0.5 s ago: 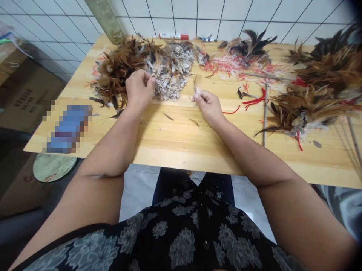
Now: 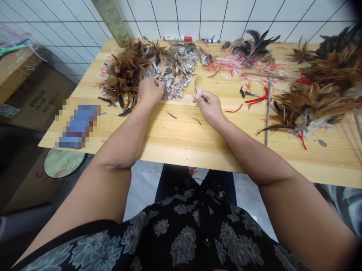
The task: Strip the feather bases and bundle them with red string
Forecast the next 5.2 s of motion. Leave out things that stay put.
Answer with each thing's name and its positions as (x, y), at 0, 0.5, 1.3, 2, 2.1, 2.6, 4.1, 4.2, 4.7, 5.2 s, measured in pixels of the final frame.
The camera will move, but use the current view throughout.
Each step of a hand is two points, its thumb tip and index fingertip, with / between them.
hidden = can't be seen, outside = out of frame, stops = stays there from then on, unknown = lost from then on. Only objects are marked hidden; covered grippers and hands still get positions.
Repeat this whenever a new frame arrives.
small bunch of brown feathers: (197, 89) (195, 90) (196, 90) (193, 92) (193, 92) (192, 92) (192, 96) (192, 96) (204, 83) (201, 85)
gray-brown feather: hidden (179, 90) (186, 100) (187, 97) (187, 95) hidden hidden hidden hidden hidden
left hand: (163, 86)/(158, 88) (177, 96)/(167, 99) (181, 106)/(177, 104) (195, 96)/(183, 97) (194, 95)/(184, 97) (195, 93)/(182, 94) (191, 95)/(180, 90) (193, 95)/(182, 90) (204, 103)/(192, 100) (204, 102)/(192, 102)
right hand: (190, 95)/(192, 102) (188, 95)/(191, 104) (186, 91)/(191, 103) (182, 95)/(190, 105) (182, 96)/(190, 105) (182, 94)/(190, 103) (181, 100)/(193, 106) (180, 101)/(193, 106) (190, 82)/(198, 95) (186, 87)/(196, 98)

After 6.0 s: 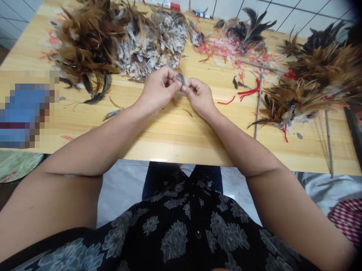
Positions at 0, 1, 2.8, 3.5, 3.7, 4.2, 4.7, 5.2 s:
small bunch of brown feathers: (180, 79) (180, 83) (182, 76) (188, 68) (187, 68) (181, 76) (181, 77) (181, 79)
slender brown feather: hidden hidden (170, 95) (175, 85) (179, 99) stops
left hand: (190, 79)/(173, 83) (183, 87)/(179, 87) (187, 76)/(168, 71) (170, 89)/(162, 77) (180, 79)/(165, 76) (188, 78)/(172, 76) (185, 80)/(176, 77) (187, 83)/(175, 86)
right hand: (171, 84)/(185, 92) (175, 89)/(176, 96) (173, 74)/(183, 90) (179, 70)/(184, 86) (180, 70)/(184, 86) (174, 75)/(179, 88) (173, 76)/(178, 90) (169, 84)/(179, 93)

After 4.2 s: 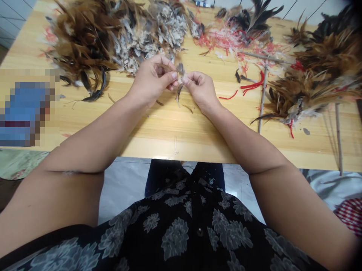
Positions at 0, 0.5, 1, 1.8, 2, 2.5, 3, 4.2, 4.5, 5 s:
small bunch of brown feathers: (180, 70) (181, 71) (180, 73) (189, 65) (197, 60) (187, 68) (193, 61) (185, 76) (197, 64) (193, 61)
slender brown feather: (179, 93) (179, 93) (179, 93) (179, 93) (180, 98) (180, 87) (180, 82) (179, 80) hidden hidden
left hand: (188, 72)/(172, 71) (185, 74)/(175, 72) (187, 78)/(175, 81) (180, 80)/(179, 80) (178, 90)/(181, 96) (173, 79)/(176, 83) (168, 81)/(172, 82) (172, 79)/(175, 77) (169, 65)/(164, 64) (183, 66)/(174, 67)
right hand: (173, 69)/(179, 84) (173, 71)/(178, 86) (168, 79)/(179, 88) (175, 67)/(187, 84) (184, 55)/(189, 79) (179, 64)/(186, 81) (178, 68)/(188, 80) (181, 84)/(185, 90) (188, 72)/(189, 81) (182, 69)/(188, 79)

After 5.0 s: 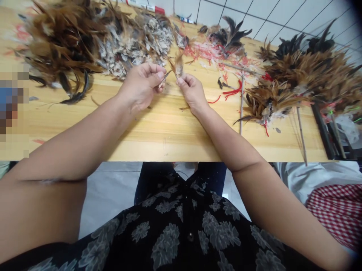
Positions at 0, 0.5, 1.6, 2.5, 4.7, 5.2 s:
small bunch of brown feathers: (179, 69) (170, 75) (173, 72) (164, 70) (165, 75) (177, 73)
left hand: (170, 72)/(161, 73) (176, 74)/(164, 67) (176, 80)/(165, 79) (171, 70)/(160, 79) (173, 97)/(164, 87) unknown
right hand: (170, 74)/(175, 85) (158, 78)/(167, 88) (153, 69)/(174, 88) (151, 85)/(170, 88) (148, 85)/(158, 89) (171, 58)/(169, 85)

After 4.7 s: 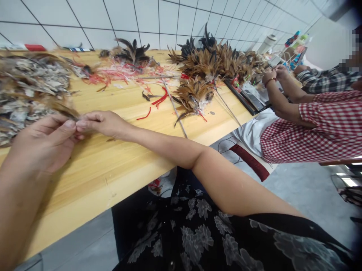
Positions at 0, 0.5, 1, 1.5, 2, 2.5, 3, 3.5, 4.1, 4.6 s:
small bunch of brown feathers: (69, 113) (84, 105) (92, 99) (89, 95) (80, 101) (85, 95) (91, 97) (91, 99) stops
tuft of brown and gray feathers: hidden hidden hidden hidden hidden hidden hidden (15, 92) (55, 104) (56, 103)
right hand: (54, 132)/(75, 129) (58, 95)/(85, 120) (74, 91)/(96, 116) (88, 106)/(98, 115) (82, 110)/(92, 119) (73, 102)/(94, 114) (84, 106)/(100, 115) (88, 108)/(104, 117) (71, 108)/(96, 119) (69, 109)/(100, 118)

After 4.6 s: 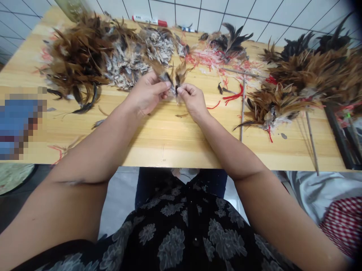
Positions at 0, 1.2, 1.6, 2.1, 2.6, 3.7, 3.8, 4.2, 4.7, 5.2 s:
small bunch of brown feathers: (179, 77) (182, 77) (179, 78) (175, 81) (178, 80) (176, 81) (176, 82) (170, 80) (161, 73) (167, 77)
small black feather: (175, 90) (178, 104) stops
left hand: (176, 85)/(164, 83) (171, 89)/(164, 84) (177, 85)/(163, 84) (182, 88)/(169, 86) (180, 87)/(169, 81) (177, 88)/(170, 87) (179, 91)/(172, 90) (183, 84)/(172, 89) (174, 78)/(164, 81) (180, 82)/(172, 86)
right hand: (165, 80)/(177, 94) (175, 84)/(179, 94) (174, 86)/(177, 94) (171, 87)/(176, 97) (168, 92)/(176, 98) (163, 90)/(176, 100) (163, 90)/(176, 99) (162, 91)/(174, 99) stops

